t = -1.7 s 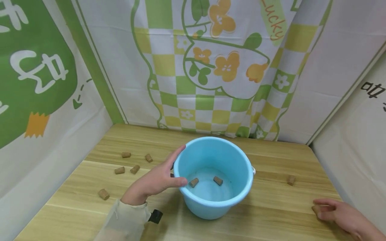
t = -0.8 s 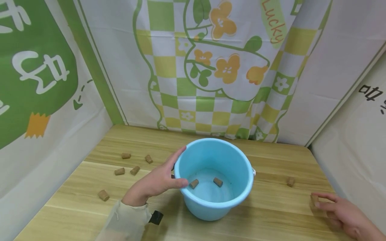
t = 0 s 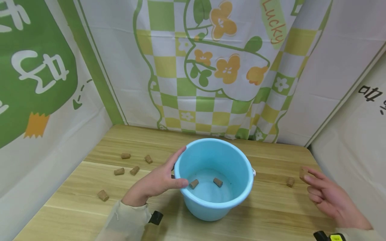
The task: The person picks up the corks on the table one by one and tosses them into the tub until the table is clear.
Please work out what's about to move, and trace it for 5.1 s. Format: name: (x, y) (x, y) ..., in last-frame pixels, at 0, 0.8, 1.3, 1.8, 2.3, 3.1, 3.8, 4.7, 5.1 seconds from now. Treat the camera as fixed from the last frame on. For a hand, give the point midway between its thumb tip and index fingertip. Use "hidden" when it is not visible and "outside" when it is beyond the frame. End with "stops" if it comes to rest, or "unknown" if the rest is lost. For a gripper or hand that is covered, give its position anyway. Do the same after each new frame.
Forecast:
brown cork: (303, 173) (277, 159) (265, 157) (248, 160) (242, 161) (238, 163) (236, 166) hidden hidden
right hand: (297, 170) (270, 158) (256, 155) (239, 157) (234, 159) (230, 163) (229, 165) (230, 166) (238, 158)

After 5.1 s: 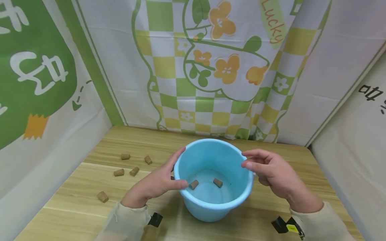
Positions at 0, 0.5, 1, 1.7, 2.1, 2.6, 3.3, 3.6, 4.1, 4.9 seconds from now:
brown cork: hidden (291, 182) (291, 182) (291, 182) (291, 182) (291, 182) (290, 181) (288, 181) (290, 181) (296, 175)
right hand: (238, 158) (277, 145) (300, 151) (301, 165) (296, 174) (288, 178) (281, 179) (280, 177) (282, 176) (290, 171)

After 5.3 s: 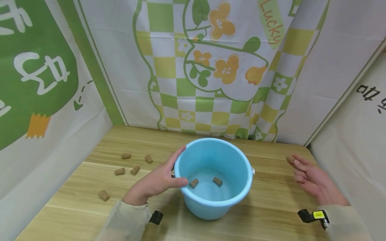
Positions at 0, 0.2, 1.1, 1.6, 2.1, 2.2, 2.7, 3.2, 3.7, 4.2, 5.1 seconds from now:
brown cork: (290, 160) (283, 153) (251, 157) (239, 163) (235, 166) (234, 166) (232, 165) (194, 193) hidden hidden hidden
right hand: (285, 156) (278, 151) (245, 155) (233, 163) (228, 165) (227, 165) (226, 163) (229, 162) (243, 151) (239, 158) (233, 166)

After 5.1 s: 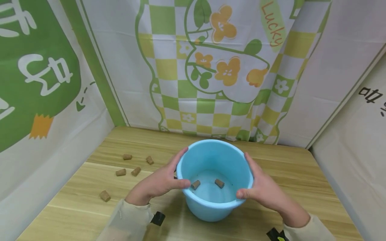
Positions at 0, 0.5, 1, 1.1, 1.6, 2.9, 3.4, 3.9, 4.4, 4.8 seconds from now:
left hand: (185, 161) (187, 161) (186, 161) (187, 161) (187, 161) (140, 151) (135, 173) (136, 181) (141, 183) (143, 184)

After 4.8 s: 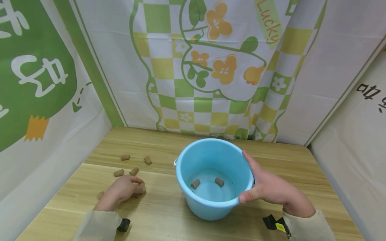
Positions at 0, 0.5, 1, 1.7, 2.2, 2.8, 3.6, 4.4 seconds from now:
brown cork: (141, 189) (142, 188) (149, 177) (158, 160) (176, 152) (196, 150) (208, 179) hidden
left hand: (141, 185) (141, 185) (146, 173) (154, 158) (173, 151) (193, 151) (201, 152) (153, 128)

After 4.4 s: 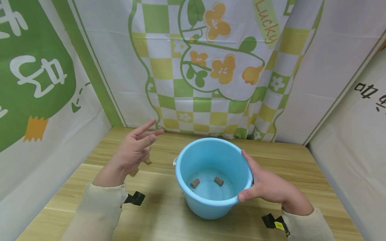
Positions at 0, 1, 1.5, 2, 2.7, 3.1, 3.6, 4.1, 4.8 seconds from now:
brown cork: (102, 196) (102, 196) (105, 197) (113, 190) (117, 189) (118, 188) (126, 180) (131, 175) (147, 161)
left hand: (152, 127) (100, 181) (105, 190) (111, 186) (118, 185) (119, 185) (125, 177) (129, 171) (145, 159)

